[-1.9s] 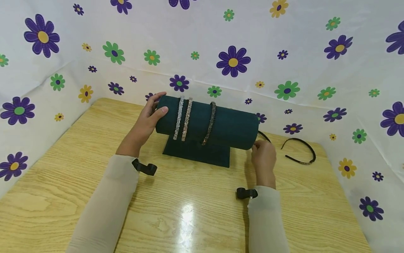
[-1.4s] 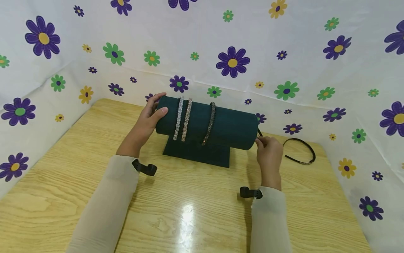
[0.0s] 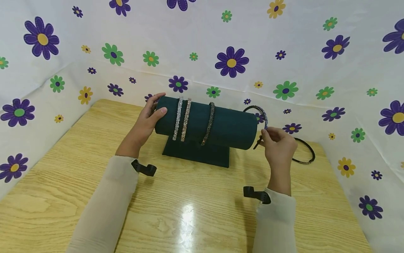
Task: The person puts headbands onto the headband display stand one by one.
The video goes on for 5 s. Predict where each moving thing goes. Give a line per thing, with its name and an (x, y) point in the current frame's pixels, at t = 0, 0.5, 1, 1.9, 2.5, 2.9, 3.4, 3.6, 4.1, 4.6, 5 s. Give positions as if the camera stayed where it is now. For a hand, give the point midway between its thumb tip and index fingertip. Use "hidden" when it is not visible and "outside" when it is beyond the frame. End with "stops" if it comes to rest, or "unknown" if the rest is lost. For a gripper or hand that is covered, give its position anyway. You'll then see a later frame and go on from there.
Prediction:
blue rhinestone headband: (264, 115) (262, 114) (261, 116) (260, 116) (259, 118) (257, 120) (257, 121) (256, 121) (251, 121) (241, 120) (234, 119)
right hand: (263, 129) (262, 129) (261, 130) (260, 128) (259, 129) (257, 128) (255, 130) (254, 131) (247, 130) (238, 129) (231, 128)

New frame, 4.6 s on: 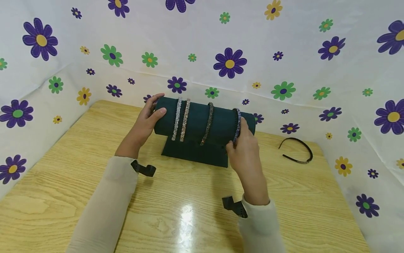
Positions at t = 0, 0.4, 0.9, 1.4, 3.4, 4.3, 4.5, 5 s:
blue rhinestone headband: (239, 120) (232, 119) (226, 119) stops
black headband with champagne rhinestones: (309, 148) (309, 148) (309, 148) (309, 148) hidden (313, 146) (313, 145) (313, 133)
right hand: (237, 129) (230, 129) (223, 127) (237, 124) unknown

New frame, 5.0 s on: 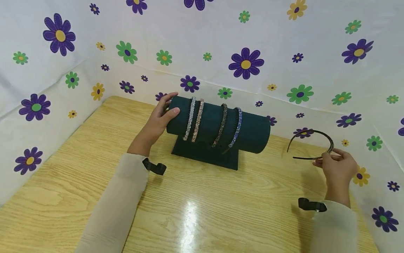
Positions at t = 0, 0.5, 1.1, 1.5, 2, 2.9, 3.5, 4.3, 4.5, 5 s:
black headband with champagne rhinestones: (330, 139) (323, 127) (314, 124) (303, 123) (292, 123) (278, 124) (273, 125) (269, 125) (266, 125) (257, 123)
right hand: (324, 150) (319, 141) (310, 138) (299, 136) (289, 135) (275, 136) (268, 140) (260, 142) (257, 141) (248, 144)

